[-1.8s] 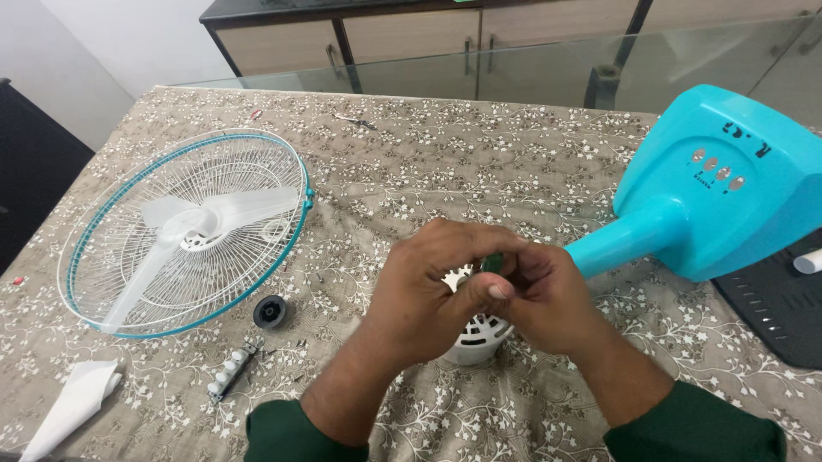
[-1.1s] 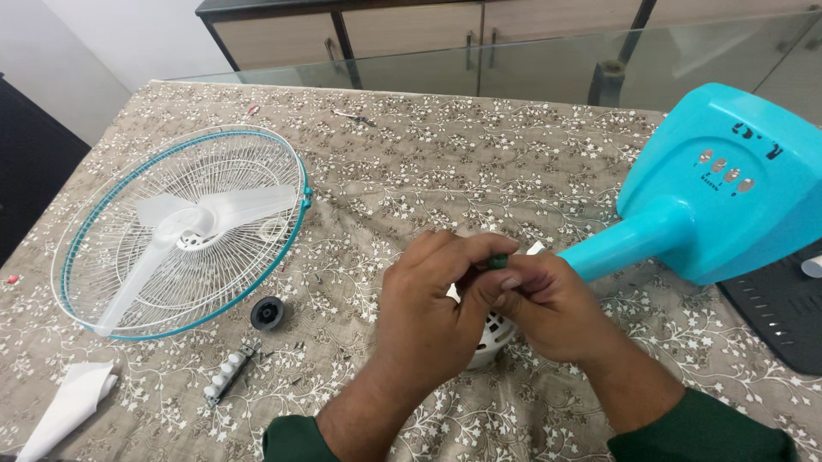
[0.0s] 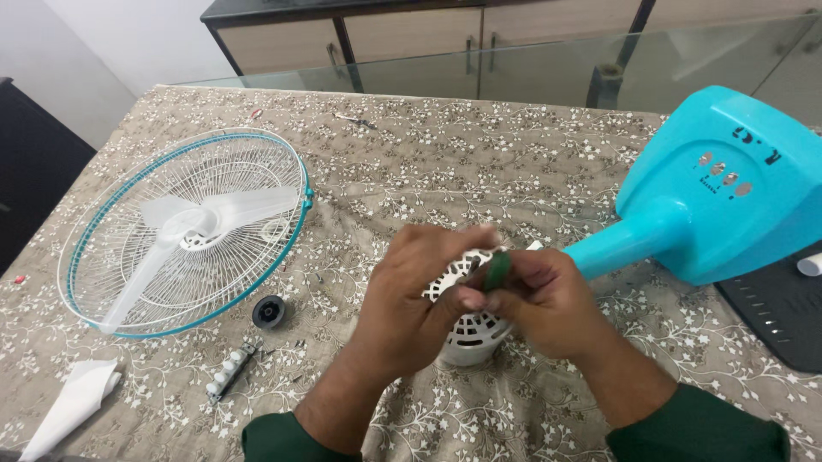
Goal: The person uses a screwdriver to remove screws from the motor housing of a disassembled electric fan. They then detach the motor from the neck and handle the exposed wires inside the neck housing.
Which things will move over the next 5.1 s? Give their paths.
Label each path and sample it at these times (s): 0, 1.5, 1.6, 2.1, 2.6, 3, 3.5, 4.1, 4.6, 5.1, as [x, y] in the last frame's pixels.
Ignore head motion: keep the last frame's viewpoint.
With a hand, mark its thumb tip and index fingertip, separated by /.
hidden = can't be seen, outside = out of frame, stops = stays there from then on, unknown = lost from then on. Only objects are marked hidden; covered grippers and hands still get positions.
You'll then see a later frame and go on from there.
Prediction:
green-handled screwdriver: [495, 272] [518, 255] [514, 252] [514, 234] [506, 234] [515, 240] [564, 253] [603, 331] [596, 334] [589, 338]
white fan motor housing: [470, 318] [474, 305] [475, 304] [476, 314] [476, 314] [476, 314] [484, 299] [501, 333] stops
turquoise fan base with neck: [709, 195] [709, 195] [709, 195] [709, 195] [709, 195] [709, 195] [709, 195] [726, 205] [738, 208] [733, 208]
left hand: [487, 297]/[485, 230] [458, 282]/[456, 248] [458, 278]/[457, 245] [538, 246]/[536, 224] [537, 254]/[529, 215] [505, 238]/[533, 203] [506, 353]/[472, 252] [517, 394]/[493, 287] [523, 393]/[506, 306] [509, 351]/[499, 321]
right hand: [492, 290]/[480, 278] [503, 272]/[518, 242] [497, 273]/[511, 249] [489, 269]/[491, 235] [495, 263]/[494, 235] [501, 263]/[489, 250] [553, 260]/[547, 246] [576, 335]/[571, 320] [582, 337]/[572, 324] [576, 338]/[567, 326]

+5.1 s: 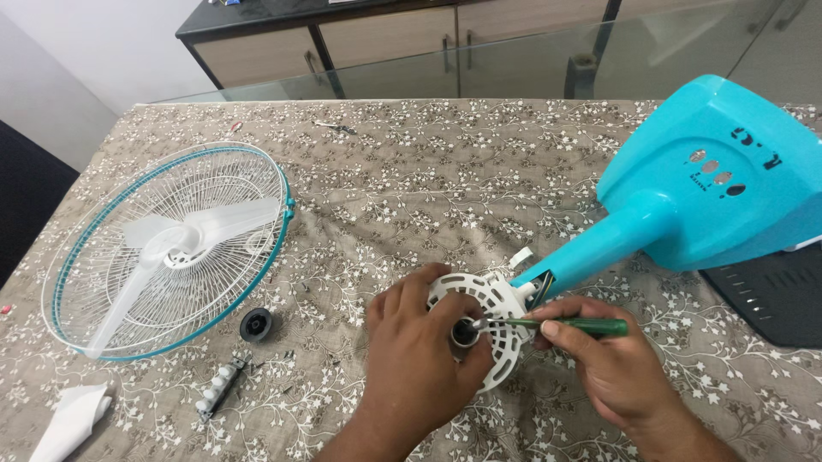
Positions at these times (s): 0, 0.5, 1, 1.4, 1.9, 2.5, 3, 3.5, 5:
green-handled screwdriver: [565, 326] [569, 306] [560, 335] [523, 339] [554, 301] [531, 309] [523, 315] [600, 282] [552, 227]
white fan motor housing: [480, 329] [478, 306] [463, 303] [467, 310] [467, 303] [457, 281] [454, 284] [446, 277] [454, 275]
turquoise fan base with neck: [688, 190] [675, 180] [669, 177] [670, 178] [671, 174] [698, 187] [711, 205] [717, 226] [720, 219]
left hand: [482, 344]/[471, 315] [475, 293]/[466, 284] [467, 300]/[461, 295] [480, 324]/[473, 310] [463, 296]/[469, 293] [447, 275]/[456, 286] [449, 278]/[455, 296] [433, 261]/[434, 276] [450, 260]/[435, 237]
right hand: [553, 327]/[544, 315] [565, 299]/[543, 298] [512, 337]/[508, 304] [494, 312]/[497, 300] [517, 291]/[515, 287] [496, 299]/[506, 289] [494, 307]/[498, 296] [568, 257]/[568, 257] [555, 249]/[554, 255]

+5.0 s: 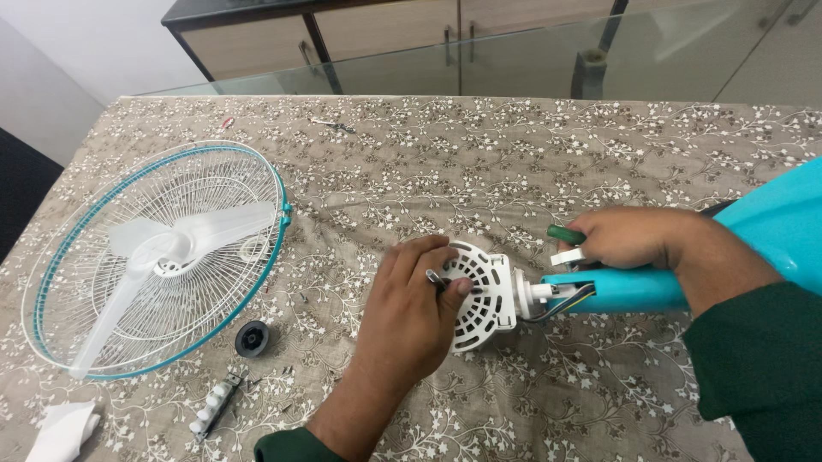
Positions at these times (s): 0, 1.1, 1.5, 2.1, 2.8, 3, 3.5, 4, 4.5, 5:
green-handled screwdriver: [568, 236] [587, 226] [597, 213] [620, 354] [654, 359] [659, 359] [654, 361] [654, 363] [668, 366] [699, 362]
white fan motor housing: [470, 295] [474, 261] [469, 262] [467, 263] [473, 261] [476, 259] [476, 254] [469, 251] [469, 255] [467, 260]
turquoise fan base with neck: [768, 244] [796, 270] [790, 268] [772, 294] [787, 297] [793, 300] [801, 319] [807, 321] [810, 272] [808, 291]
left hand: [467, 280]/[450, 253] [473, 248]/[457, 239] [462, 246]/[451, 242] [462, 245]/[448, 243] [467, 245]/[457, 241] [476, 246]/[458, 224] [464, 270]/[431, 244] [479, 270]/[537, 287] [509, 271]/[550, 272] [508, 282]/[550, 277]
right hand: [572, 260]/[570, 266] [580, 247]/[577, 252] [579, 224]/[591, 231] [616, 322]/[608, 322] [667, 320]/[645, 324] [670, 322]/[648, 327] [669, 324]/[649, 319] [666, 327]/[647, 322] [678, 329]/[651, 330] [658, 318]/[650, 320]

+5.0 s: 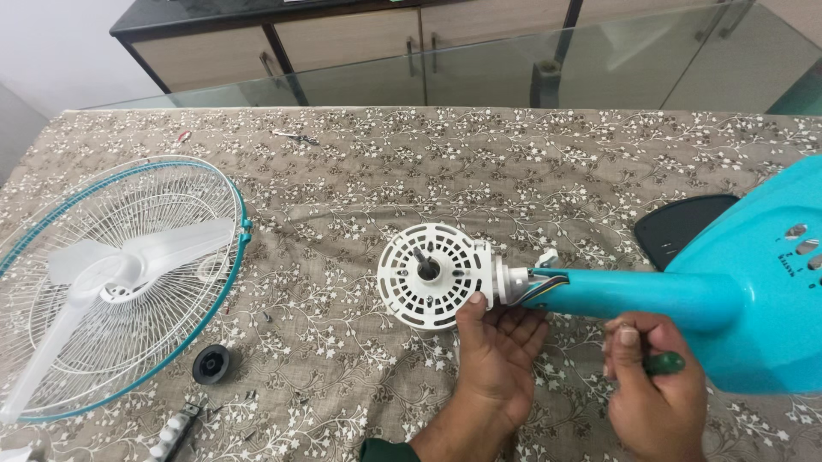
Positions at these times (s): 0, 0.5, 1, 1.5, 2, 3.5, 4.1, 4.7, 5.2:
green-handled screwdriver: [658, 364] [552, 282] [559, 286] [550, 284] [556, 245] [483, 277] [469, 289] [482, 277] [487, 273]
turquoise fan base with neck: [748, 289] [740, 297] [746, 318] [744, 291] [739, 291] [729, 282] [731, 282] [734, 289] [734, 295]
right hand: [617, 323]/[611, 325] [521, 260]/[523, 265] [532, 263]/[531, 269] [520, 263]/[521, 264] [504, 251]/[506, 244] [492, 286]/[462, 260] [483, 298]/[467, 269] [476, 292]/[473, 269] [471, 287]/[475, 268]

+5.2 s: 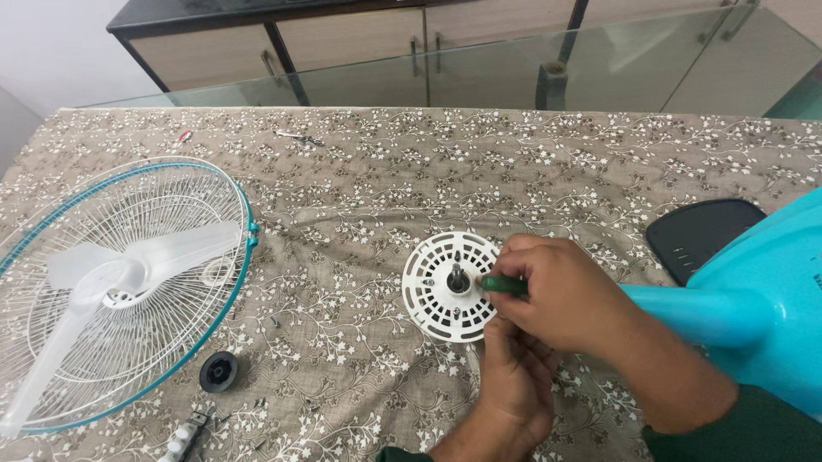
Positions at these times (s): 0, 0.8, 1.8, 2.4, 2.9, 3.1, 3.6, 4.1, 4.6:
green-handled screwdriver: [505, 285] [503, 288] [524, 262] [519, 256] [516, 254] [514, 256] [493, 271] [493, 272] [487, 253]
turquoise fan base with neck: [766, 312] [748, 314] [783, 313] [780, 315] [780, 317] [781, 315] [801, 315] [813, 314] [803, 305]
right hand: [488, 299]/[493, 280] [490, 301]/[490, 280] [516, 267]/[526, 240] [508, 267]/[515, 237] [502, 269]/[511, 235] [497, 270]/[511, 229] [478, 284]/[478, 248] [483, 281]/[473, 248] [473, 268]/[470, 213]

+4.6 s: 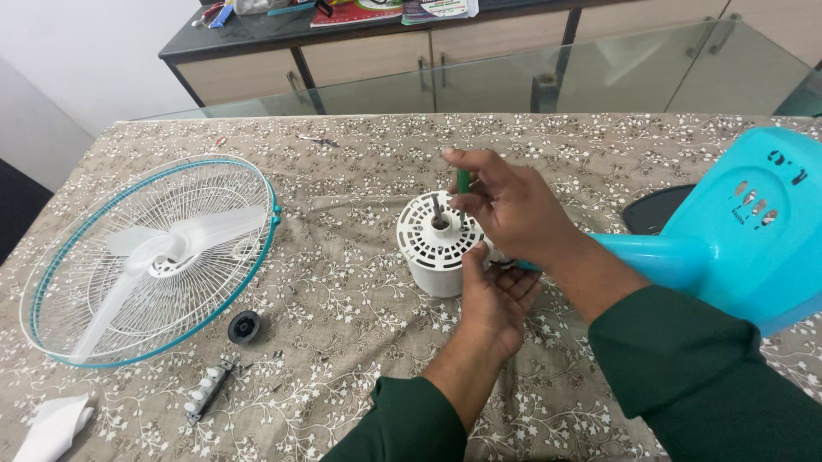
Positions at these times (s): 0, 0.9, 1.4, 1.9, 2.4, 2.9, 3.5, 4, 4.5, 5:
green-handled screwdriver: [462, 190] [463, 191] [454, 192] [475, 185] [457, 187] [450, 186] [463, 185] [458, 182] [446, 189] [464, 184]
right hand: [453, 205]/[448, 156] [448, 199]/[450, 159] [450, 204]/[432, 161] [455, 199]/[465, 152] [441, 208]/[441, 149] [448, 199]/[433, 154] [443, 196]/[449, 152] [446, 198]/[442, 153] [439, 200]/[427, 158] [440, 195]/[454, 158]

